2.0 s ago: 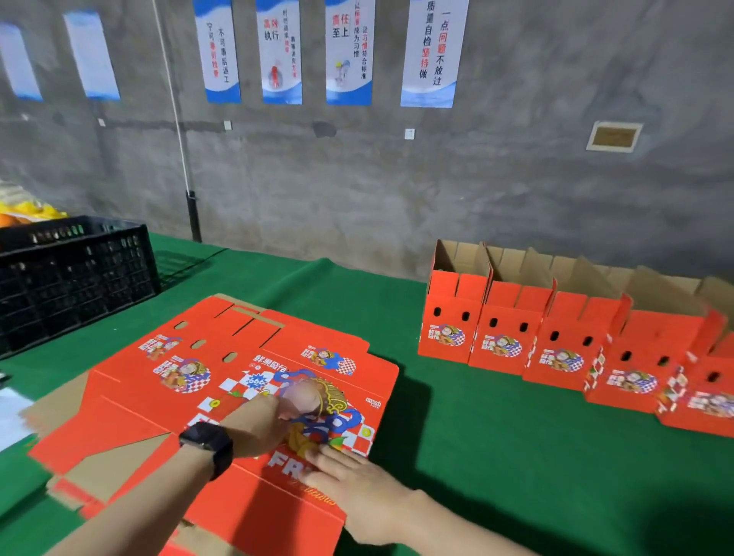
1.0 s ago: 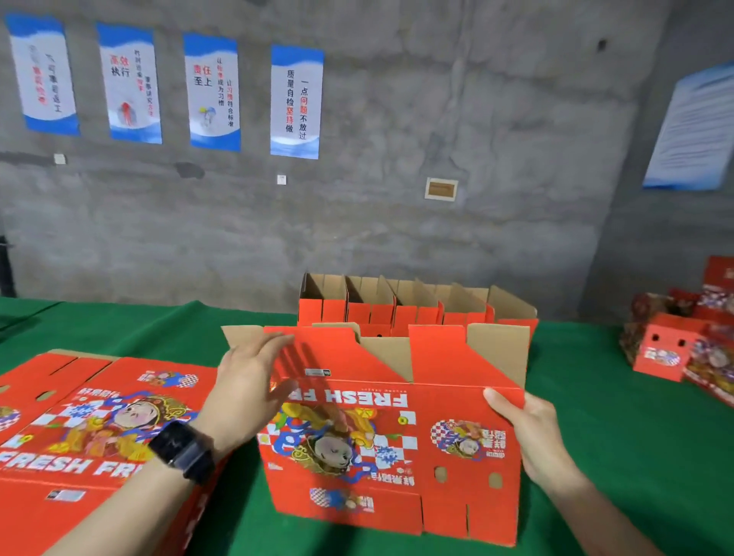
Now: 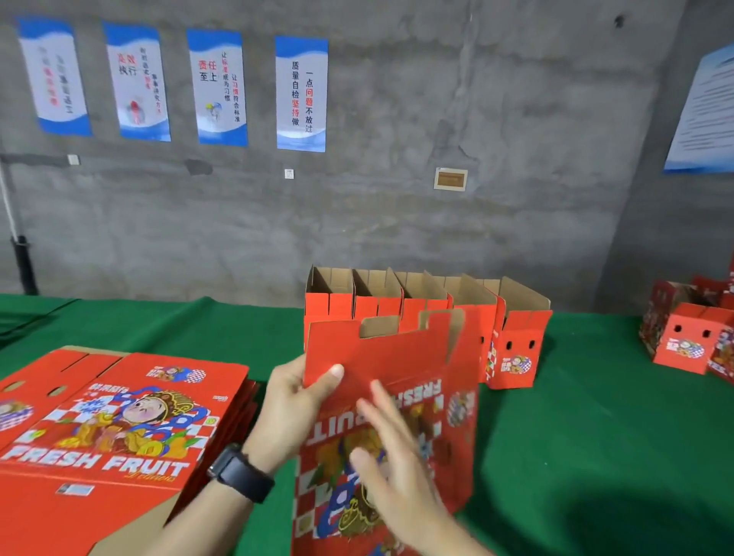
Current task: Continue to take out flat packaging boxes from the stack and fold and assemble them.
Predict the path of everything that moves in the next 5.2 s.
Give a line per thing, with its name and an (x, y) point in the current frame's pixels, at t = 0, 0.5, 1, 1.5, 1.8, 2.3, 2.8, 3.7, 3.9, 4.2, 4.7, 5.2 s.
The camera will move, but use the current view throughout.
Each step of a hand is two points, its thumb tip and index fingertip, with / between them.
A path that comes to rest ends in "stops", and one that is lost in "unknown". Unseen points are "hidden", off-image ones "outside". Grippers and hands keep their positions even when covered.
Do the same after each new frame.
red fruit packaging box: (384, 430) (366, 444) (383, 445) (382, 456) (376, 462) (375, 461) (372, 459) (375, 472) (374, 473) (374, 471) (375, 474) (376, 401)
left hand: (339, 367)/(352, 362) (295, 365)/(308, 368) (313, 380)/(319, 395) (293, 389)/(281, 366) (289, 414)/(287, 368) (318, 396)/(319, 386) (325, 397)/(338, 351) (350, 404)/(329, 365) (349, 407)/(327, 369) (345, 388)/(328, 366) (322, 369)/(297, 368) (312, 321)/(288, 345)
right hand: (359, 439)/(363, 393) (436, 389)/(441, 383) (465, 360)/(454, 373) (465, 389)/(504, 422) (449, 418)/(461, 385) (451, 403)/(416, 373) (426, 410)/(426, 391) (407, 405)/(415, 371) (406, 407)/(416, 371) (404, 402)/(413, 373) (435, 374)/(458, 386) (454, 335)/(460, 345)

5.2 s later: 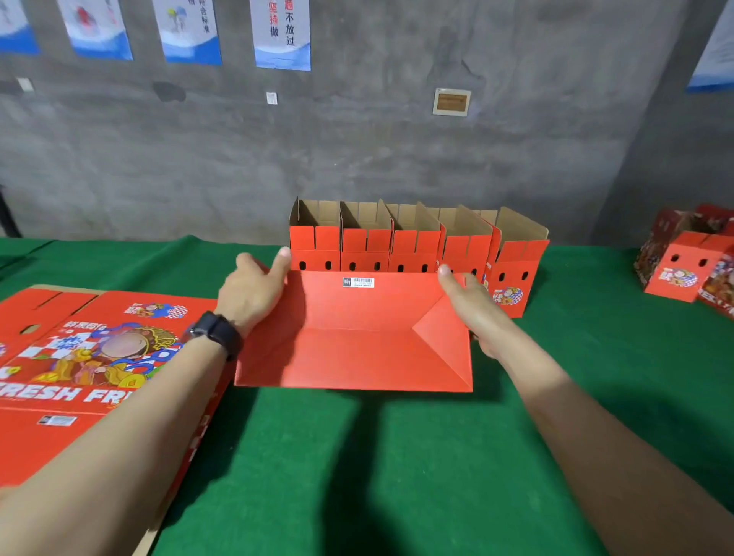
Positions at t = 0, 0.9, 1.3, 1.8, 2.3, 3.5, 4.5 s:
red fruit packaging box: (358, 330) (380, 331) (383, 360) (391, 358) (401, 363) (279, 315) (272, 279)
left hand: (285, 248)/(263, 275) (293, 376)/(298, 348) (369, 356)/(352, 361) (392, 316)/(362, 312) (363, 334)/(355, 298) (185, 368)/(179, 339) (216, 333)/(211, 314)
right hand: (441, 261)/(448, 273) (436, 349)/(440, 329) (425, 419)/(441, 374) (397, 434)/(381, 405) (396, 446)/(378, 405) (303, 388)/(278, 347) (280, 338)/(265, 304)

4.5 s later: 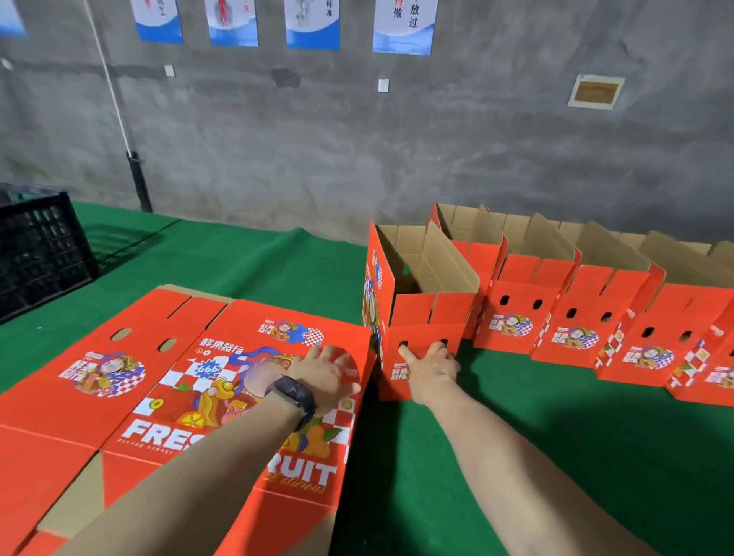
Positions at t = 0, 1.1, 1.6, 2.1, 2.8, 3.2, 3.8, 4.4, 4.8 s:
red fruit packaging box: (419, 312) (407, 272) (417, 267) stops
red fruit packaging box: (183, 418) (183, 418) (183, 418) (175, 432) (269, 465) (482, 426) (596, 518) (599, 554) (577, 550)
left hand: (360, 383)/(350, 350) (354, 382)/(343, 353) (355, 379)/(342, 348) (223, 377)/(246, 370) (355, 465)/(351, 447) (468, 430)/(466, 444) (558, 424)/(537, 322) (599, 426)/(567, 420) (589, 399)/(543, 412)
right hand: (420, 388)/(402, 339) (394, 335)/(387, 297) (362, 320)/(359, 307) (340, 500)/(267, 452) (425, 555)/(363, 510) (704, 503)/(672, 490) outside outside outside/(713, 488)

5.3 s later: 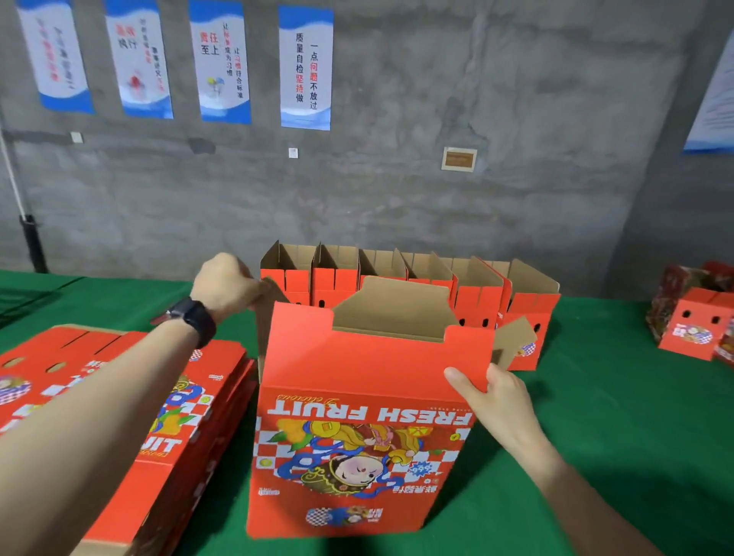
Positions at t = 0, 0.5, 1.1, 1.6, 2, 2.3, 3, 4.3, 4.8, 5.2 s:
red fruit packaging box: (369, 413) (373, 435) (375, 445) (383, 449) (382, 445) (379, 444) (383, 460) (382, 467) (372, 457) (352, 411)
left hand: (263, 286)/(250, 304) (273, 346)/(249, 338) (295, 379)/(288, 328) (313, 381)/(345, 321) (342, 382)/(341, 350) (332, 373)/(351, 338) (339, 350)/(329, 374) (341, 368)/(320, 349) (298, 345)/(305, 392) (271, 346)/(271, 371)
right hand: (446, 370)/(462, 390) (435, 380)/(443, 382) (435, 383)/(444, 400) (434, 393)/(419, 348) (442, 390)/(406, 349) (442, 391)/(396, 360) (424, 363)/(418, 356) (427, 357)/(441, 352) (460, 362)/(446, 406) (457, 377)/(452, 346)

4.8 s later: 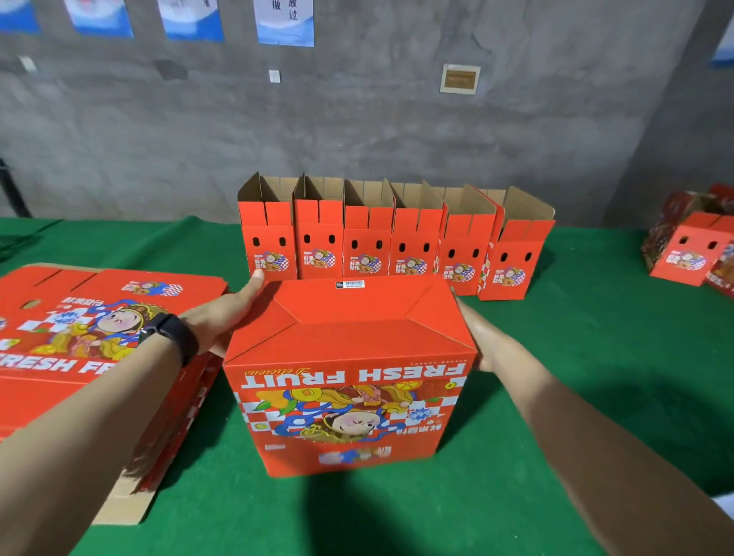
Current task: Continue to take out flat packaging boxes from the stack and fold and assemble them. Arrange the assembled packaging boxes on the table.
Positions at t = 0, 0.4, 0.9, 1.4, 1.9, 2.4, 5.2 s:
red fruit packaging box: (350, 376) (328, 334) (347, 322) (366, 320) (351, 326) (355, 326) hidden
left hand: (267, 270)/(279, 316) (239, 271)/(239, 295) (259, 314)/(258, 317) (337, 296)/(334, 297) (322, 288)/(305, 296) (329, 300)/(326, 311) unknown
right hand: (440, 284)/(425, 328) (434, 297)/(430, 267) (399, 325)/(409, 271) (378, 365)/(342, 326) (374, 389)/(359, 367) (377, 407)/(345, 366) unknown

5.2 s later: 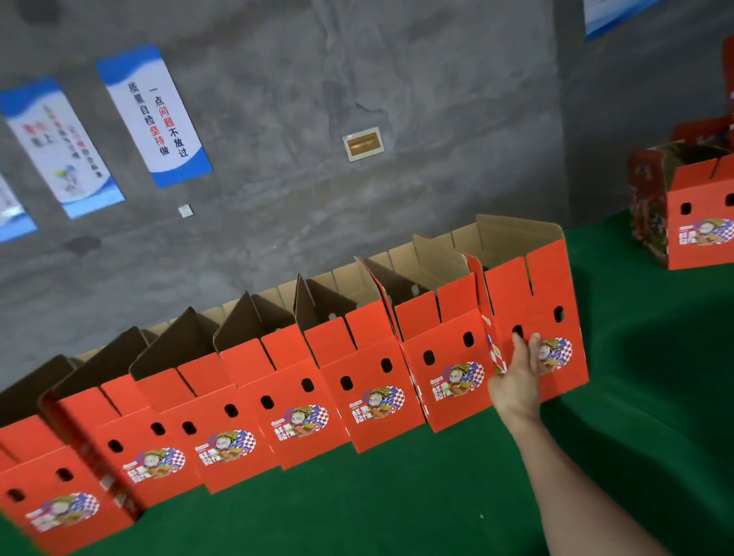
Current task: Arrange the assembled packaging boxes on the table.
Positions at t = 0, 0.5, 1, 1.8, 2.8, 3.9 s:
red fruit packaging box: outside outside outside outside (101, 512) outside

